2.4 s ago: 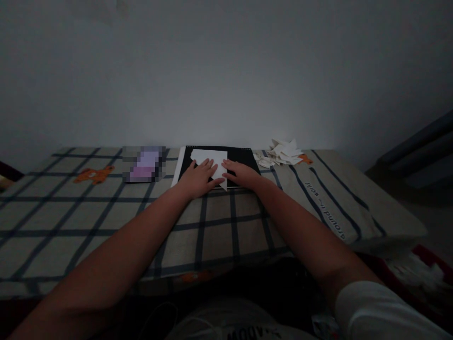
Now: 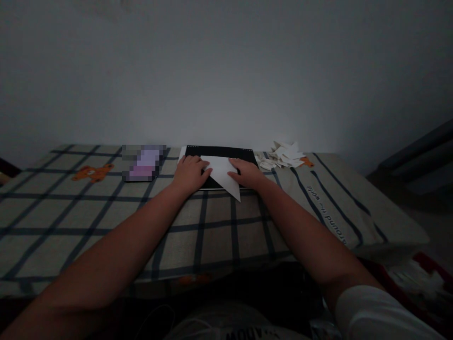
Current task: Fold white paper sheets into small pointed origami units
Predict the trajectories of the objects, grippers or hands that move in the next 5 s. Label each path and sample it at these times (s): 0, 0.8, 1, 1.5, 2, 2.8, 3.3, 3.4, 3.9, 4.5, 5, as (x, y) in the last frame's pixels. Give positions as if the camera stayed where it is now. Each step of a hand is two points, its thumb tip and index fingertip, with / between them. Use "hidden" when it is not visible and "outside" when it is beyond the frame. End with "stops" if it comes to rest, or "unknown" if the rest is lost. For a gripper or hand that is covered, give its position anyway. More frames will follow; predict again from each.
white paper sheet: (221, 172) (223, 174) (224, 173) (223, 157) (226, 147) (223, 169) (224, 168) (224, 169) (227, 168) (223, 173) (222, 172)
left hand: (211, 169)/(208, 164) (213, 173)/(210, 158) (212, 172)/(208, 155) (205, 154)/(203, 158) (203, 154)/(204, 148) (214, 186)/(216, 175) (213, 175)/(217, 169) (212, 173)/(216, 161) (220, 177)/(222, 173) (216, 172)/(215, 171) (213, 173)/(214, 170)
right hand: (229, 173)/(229, 159) (228, 175)/(226, 156) (231, 170)/(230, 151) (237, 155)/(235, 148) (245, 149)/(241, 144) (237, 171)/(229, 170) (231, 175)/(232, 181) (231, 172)/(233, 178) (232, 165)/(230, 168) (232, 171)/(230, 171) (231, 172)/(229, 171)

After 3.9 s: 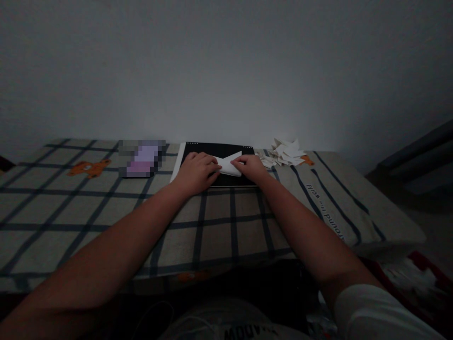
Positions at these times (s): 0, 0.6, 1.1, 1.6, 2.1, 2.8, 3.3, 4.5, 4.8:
white paper sheet: (226, 165) (222, 170) (221, 170) (225, 168) (222, 164) (221, 164) (221, 163) (217, 171) (217, 171)
left hand: (219, 174)/(221, 170) (215, 169)/(214, 168) (212, 170)/(213, 167) (212, 170)/(217, 166) (212, 171)/(212, 166) (215, 175)/(219, 164) (218, 176)/(221, 162) (221, 182)/(218, 166) (221, 180)/(220, 163)
right hand: (232, 163)/(229, 165) (231, 169)/(229, 168) (230, 169)/(228, 168) (233, 170)/(230, 170) (230, 169)/(226, 168) (231, 169)/(224, 164) (231, 170)/(225, 165) (224, 172)/(221, 164) (224, 173)/(220, 164)

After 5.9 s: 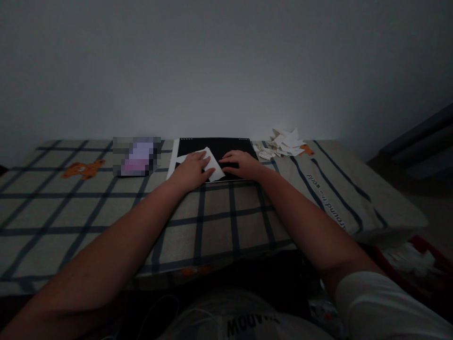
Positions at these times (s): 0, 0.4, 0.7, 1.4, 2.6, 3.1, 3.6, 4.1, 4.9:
left hand: (213, 169)/(211, 159) (211, 169)/(209, 157) (215, 170)/(211, 157) (217, 170)/(212, 160) (215, 174)/(216, 160) (221, 175)/(217, 160) (223, 179)/(217, 160) (223, 182)/(217, 160) (221, 178)/(216, 161)
right hand: (224, 170)/(217, 164) (222, 173)/(216, 165) (223, 172)/(217, 166) (223, 175)/(218, 171) (222, 171)/(217, 168) (222, 172)/(218, 165) (224, 175)/(218, 166) (224, 179)/(218, 167) (224, 169)/(219, 169)

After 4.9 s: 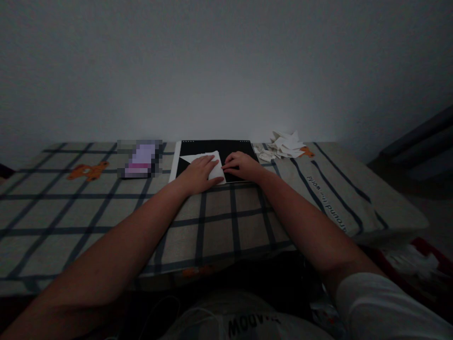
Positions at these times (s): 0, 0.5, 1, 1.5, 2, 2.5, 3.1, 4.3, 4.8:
right hand: (225, 171)/(221, 171) (221, 165)/(220, 165) (220, 156)/(216, 153) (220, 159)/(217, 153) (220, 165)/(220, 166) (223, 175)/(229, 178) (225, 176)/(226, 178) (221, 156)/(224, 159) (226, 173)/(230, 177)

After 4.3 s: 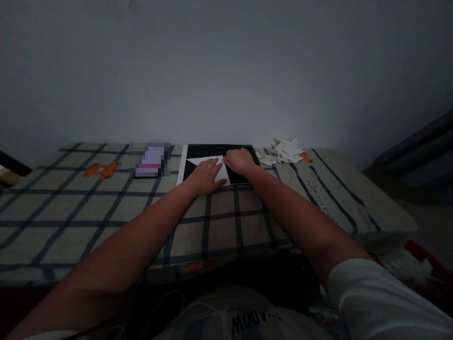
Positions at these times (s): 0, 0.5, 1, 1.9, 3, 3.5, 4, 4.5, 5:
right hand: (225, 159)/(228, 162) (230, 175)/(233, 179) (235, 185)/(238, 189) (227, 170)/(226, 171) (233, 163)/(230, 164) (233, 159)/(227, 158) (233, 162)/(228, 162) (231, 166)/(228, 167) (234, 166)/(230, 165)

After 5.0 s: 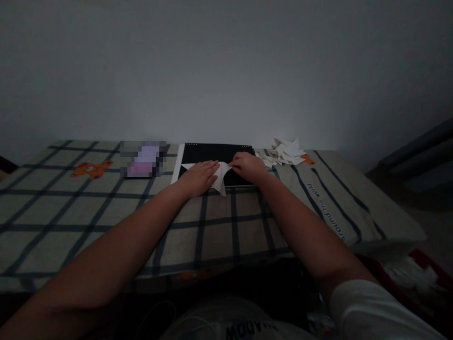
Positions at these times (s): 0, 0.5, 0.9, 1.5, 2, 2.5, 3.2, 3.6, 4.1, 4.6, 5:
white paper sheet: (216, 174) (216, 174) (216, 174) (215, 174) (214, 171) (214, 170) (213, 168) stops

